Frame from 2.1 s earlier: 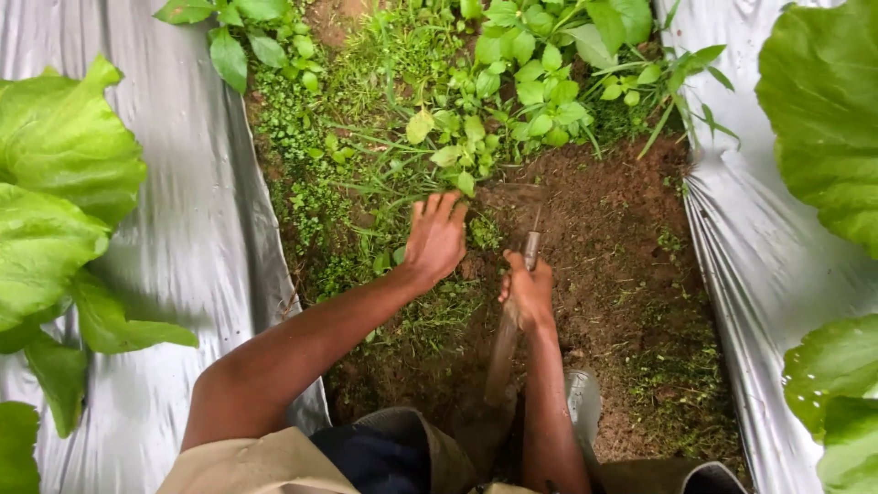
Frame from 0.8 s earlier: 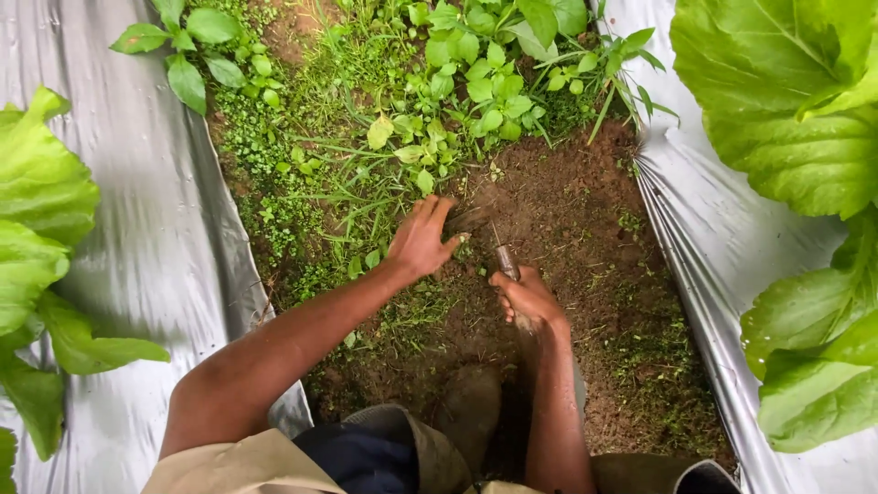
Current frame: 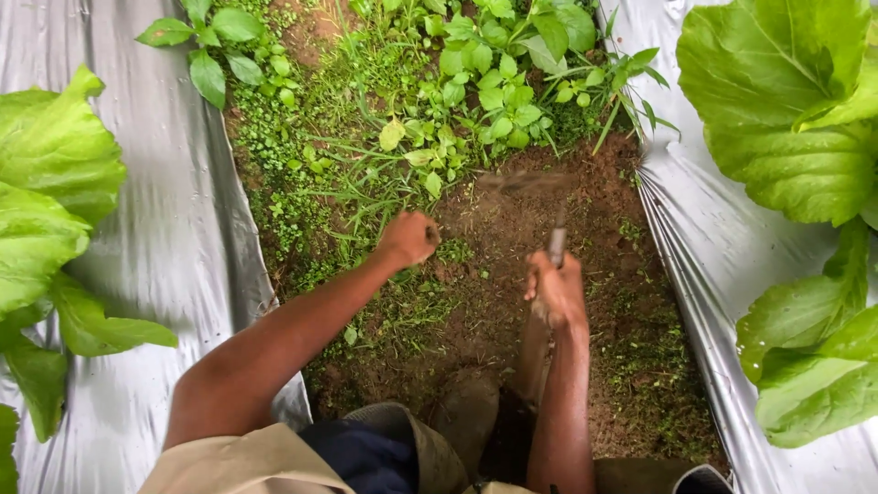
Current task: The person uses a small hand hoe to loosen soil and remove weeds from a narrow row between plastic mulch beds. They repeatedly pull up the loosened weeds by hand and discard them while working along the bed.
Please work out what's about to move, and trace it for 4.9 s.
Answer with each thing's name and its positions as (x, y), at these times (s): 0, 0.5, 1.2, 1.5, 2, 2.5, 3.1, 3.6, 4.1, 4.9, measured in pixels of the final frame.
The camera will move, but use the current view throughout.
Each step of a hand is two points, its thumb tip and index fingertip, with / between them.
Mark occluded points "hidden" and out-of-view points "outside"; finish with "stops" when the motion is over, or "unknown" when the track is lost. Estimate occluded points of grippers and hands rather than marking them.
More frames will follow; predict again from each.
small hand hoe with wooden handle: (550, 270) (555, 283) (534, 291) (535, 297) (531, 285) (528, 274) (557, 267) (543, 269) (503, 270) (496, 260)
left hand: (431, 242)/(435, 242) (460, 295)/(470, 268) (449, 290)/(444, 281) (450, 291)/(444, 277) (457, 285)/(449, 272) (466, 239)/(455, 222) (453, 236)/(452, 236) (449, 235)/(442, 237) (429, 274)/(409, 280) (410, 252)/(407, 248)
right hand: (533, 259)/(529, 266) (538, 267)/(535, 276) (517, 259)/(518, 272) (521, 269)/(521, 278) (518, 264)/(517, 271) (516, 255)/(515, 264) (549, 246)/(547, 253) (533, 249)/(533, 258) (492, 251)/(490, 255) (484, 242)/(482, 250)

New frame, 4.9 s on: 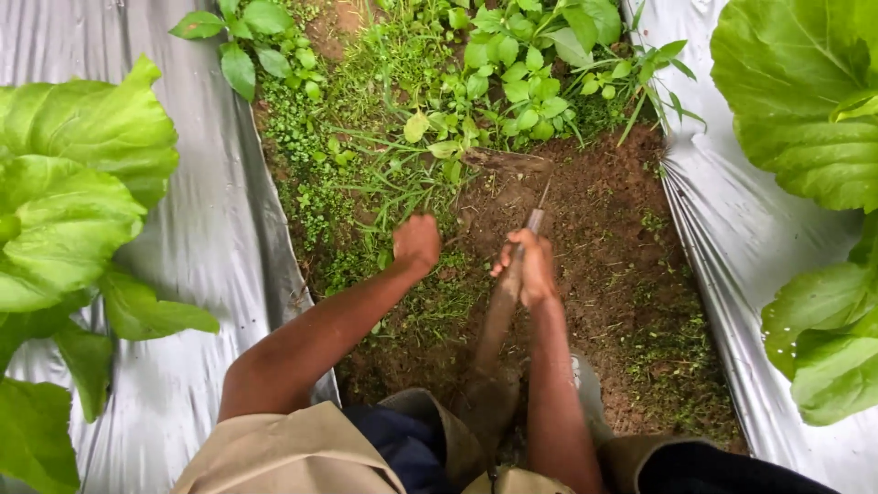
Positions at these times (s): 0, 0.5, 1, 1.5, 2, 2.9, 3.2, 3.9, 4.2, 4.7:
small hand hoe with wooden handle: (521, 250) (514, 256) (508, 270) (543, 256) (502, 295) (523, 291) (505, 288) (541, 260) (527, 272) (527, 263)
left hand: (430, 243)/(426, 239) (434, 266)/(431, 257) (438, 272)/(427, 264) (464, 283)/(456, 254) (437, 296)/(432, 301) (447, 251)/(430, 234) (439, 253)/(435, 247) (437, 250)/(439, 246) (437, 249)/(437, 246) (447, 242)/(431, 238)
right hand: (509, 232)/(507, 240) (501, 228)/(500, 245) (493, 250)/(490, 269) (527, 236)/(529, 254) (491, 275)/(490, 287) (507, 272)/(508, 289) (490, 273)/(489, 291) (525, 245)/(523, 259) (506, 261)/(509, 276) (511, 253)/(509, 273)

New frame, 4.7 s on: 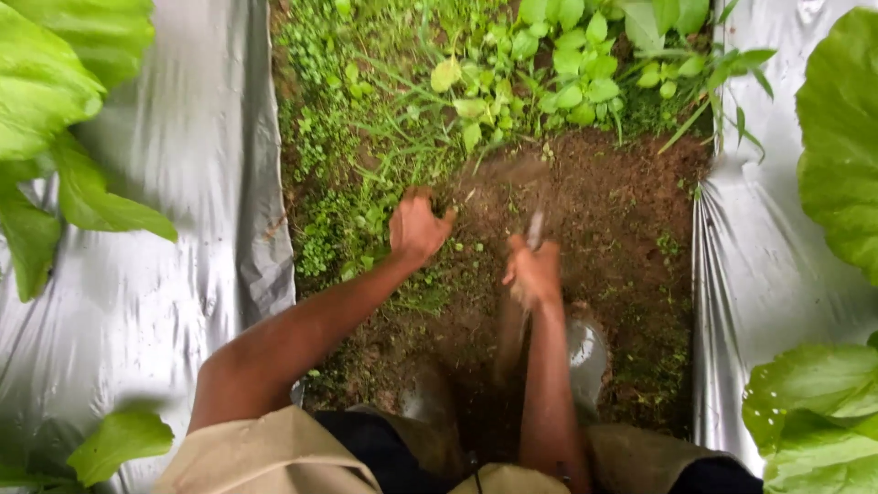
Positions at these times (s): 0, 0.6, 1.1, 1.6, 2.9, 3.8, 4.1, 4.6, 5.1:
small hand hoe with wooden handle: (527, 257) (538, 239) (536, 236) (537, 239) (564, 249) (497, 252) (501, 255) (519, 252) (531, 254)
left hand: (449, 212)/(433, 203) (438, 213)/(437, 213) (435, 213)/(434, 218) (429, 222)/(426, 222) (456, 231)/(457, 222) (450, 294)/(453, 276) (447, 294)/(453, 278) (451, 270)/(451, 258) (462, 349)/(498, 324)
right hand: (512, 241)/(505, 262) (524, 226)/(518, 235) (522, 222)/(513, 234) (520, 226)/(513, 234) (548, 240)/(542, 249) (482, 249)/(481, 259) (482, 249)/(481, 259) (500, 245)/(497, 252) (514, 245)/(512, 258)

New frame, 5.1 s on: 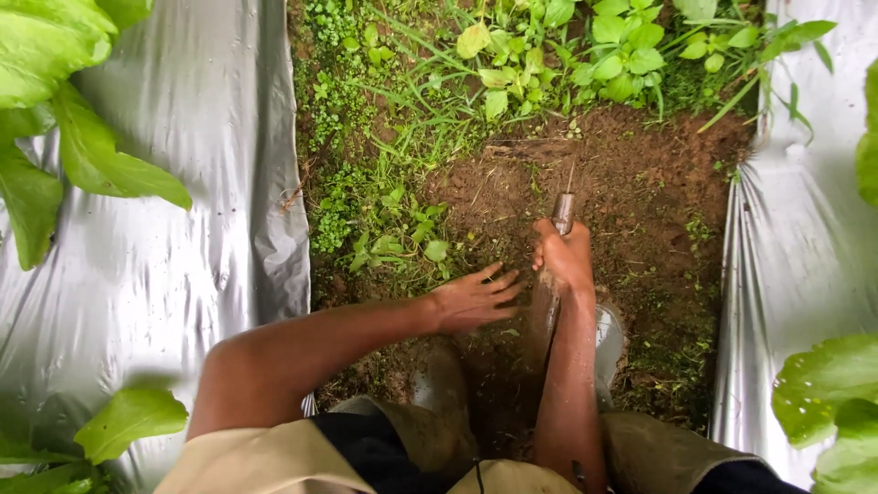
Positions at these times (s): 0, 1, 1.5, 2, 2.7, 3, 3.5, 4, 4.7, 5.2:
small hand hoe with wooden handle: (557, 235) (553, 243) (577, 252) (582, 258) (462, 231) (458, 248) (468, 245) (478, 239) (451, 252) (459, 252)
left hand: (478, 331)/(517, 306) (438, 337)/(457, 308) (460, 306)/(470, 284) (484, 265)/(483, 266) (434, 281)/(427, 269) (361, 231)/(377, 195) (356, 222)/(353, 213) (349, 250)/(342, 242) (373, 288)/(380, 281) (347, 261)/(346, 244)
right hand: (539, 226)/(536, 239) (533, 232)/(528, 243) (560, 237)/(558, 249) (568, 243)/(563, 253) (448, 184)/(450, 208) (428, 227)/(438, 244) (444, 230)/(452, 248) (452, 214)/(459, 233) (424, 222)/(434, 244) (429, 228)/(437, 248)

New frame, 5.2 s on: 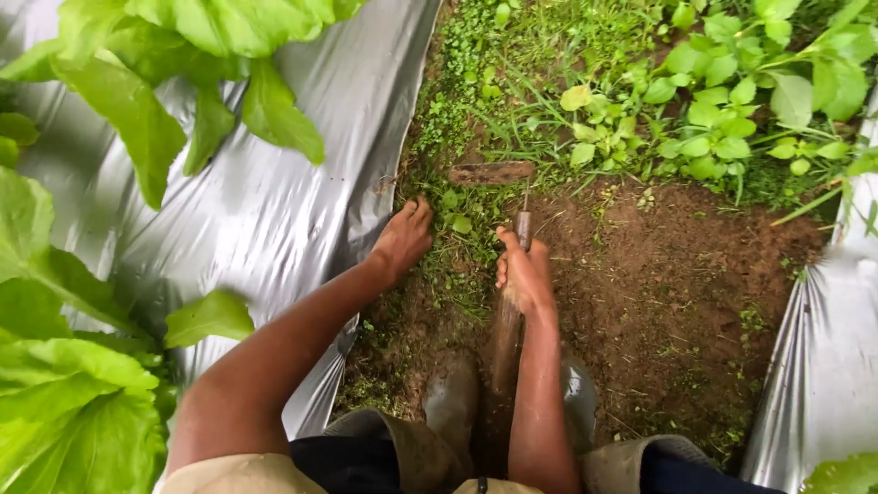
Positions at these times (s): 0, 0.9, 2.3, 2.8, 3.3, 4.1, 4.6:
small hand hoe with wooden handle: (519, 257) (523, 253) (554, 254) (578, 260) (576, 261) (506, 264) (498, 266)
left hand: (414, 241)/(417, 227) (437, 267)/(436, 245) (450, 224)/(454, 210) (478, 268)/(482, 262) (461, 310)/(481, 303) (473, 256)/(470, 257) (482, 210)/(473, 184)
right hand: (499, 228)/(500, 248) (504, 230)/(504, 246) (546, 226)/(545, 246) (578, 232)/(573, 252) (573, 232)/(569, 250) (506, 239)/(499, 252) (496, 246)/(488, 262)

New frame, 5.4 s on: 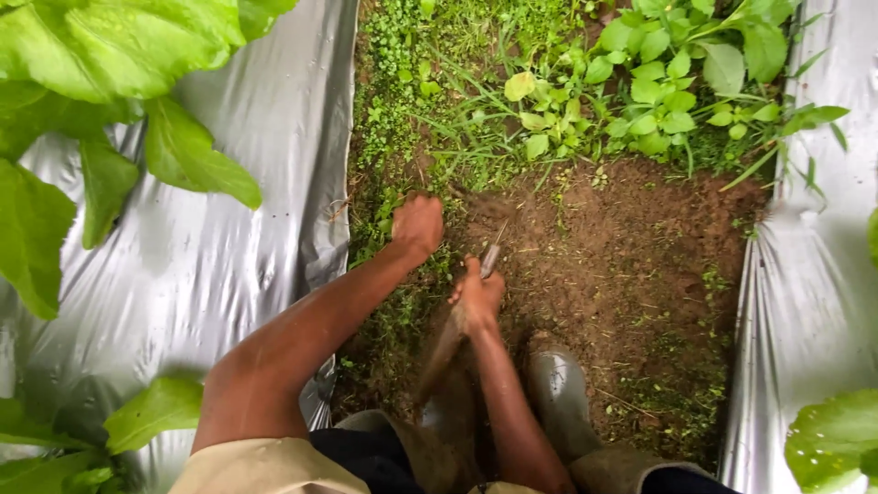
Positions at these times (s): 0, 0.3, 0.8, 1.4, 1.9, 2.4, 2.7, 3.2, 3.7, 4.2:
small hand hoe with wooden handle: (475, 279) (483, 273) (464, 279) (480, 265) (484, 260) (484, 245) (480, 266) (485, 259) (488, 260) (507, 273)
left hand: (435, 231)/(429, 221) (435, 218)/(428, 206) (426, 220)/(423, 212) (428, 227)/(421, 218) (420, 239)/(413, 229) (418, 239)/(410, 232) (414, 234)/(418, 210) (418, 234)/(410, 223) (421, 249)/(418, 233) (427, 239)/(425, 214)
right hand: (470, 259)/(463, 276) (484, 248)/(474, 260) (456, 262)/(448, 279) (466, 242)/(461, 265) (472, 233)/(462, 260) (474, 217)/(470, 237) (459, 248)/(464, 266) (465, 238)/(468, 257) (468, 246)/(465, 260) (483, 278)/(488, 288)

